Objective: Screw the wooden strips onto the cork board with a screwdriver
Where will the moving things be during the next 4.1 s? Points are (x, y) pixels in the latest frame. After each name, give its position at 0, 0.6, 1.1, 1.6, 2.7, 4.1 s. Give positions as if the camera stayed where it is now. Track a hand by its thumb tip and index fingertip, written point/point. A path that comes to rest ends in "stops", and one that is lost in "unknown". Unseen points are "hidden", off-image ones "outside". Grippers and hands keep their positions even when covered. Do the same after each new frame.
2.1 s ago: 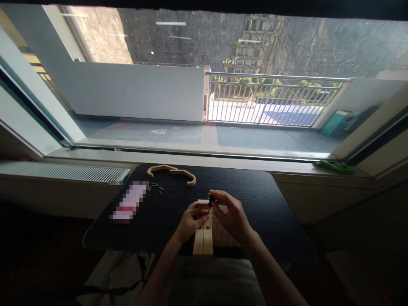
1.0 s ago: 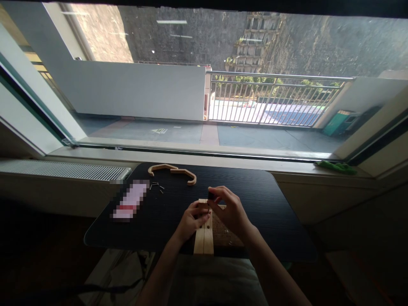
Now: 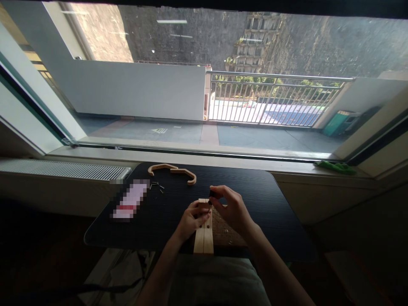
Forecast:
right hand: (212, 198)/(208, 191) (211, 198)/(204, 191) (211, 203)/(213, 204) (211, 205)/(212, 205) (214, 205)/(213, 204) (213, 202)/(209, 200)

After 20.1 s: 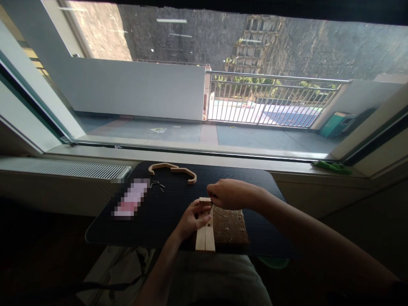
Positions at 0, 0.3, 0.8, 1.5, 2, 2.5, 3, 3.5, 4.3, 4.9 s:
right hand: (212, 199)/(214, 201) (215, 202)/(211, 199) (209, 200)/(212, 197) (205, 201)/(206, 195) (207, 202)/(208, 199) (207, 202)/(209, 199) (207, 203)/(209, 200) (209, 202)/(210, 199) (212, 205)/(210, 199) (210, 202)/(212, 202)

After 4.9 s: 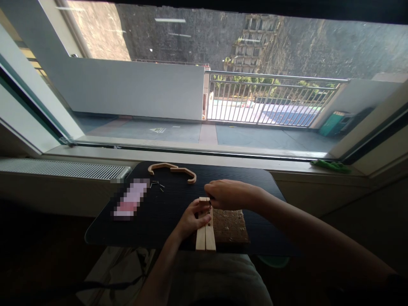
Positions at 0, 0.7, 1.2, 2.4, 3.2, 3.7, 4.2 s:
right hand: (211, 202)/(212, 201) (212, 199)/(215, 201) (209, 196)/(211, 197) (214, 205)/(210, 200) (212, 203)/(208, 199) (209, 200)/(212, 199) (204, 204)/(204, 193)

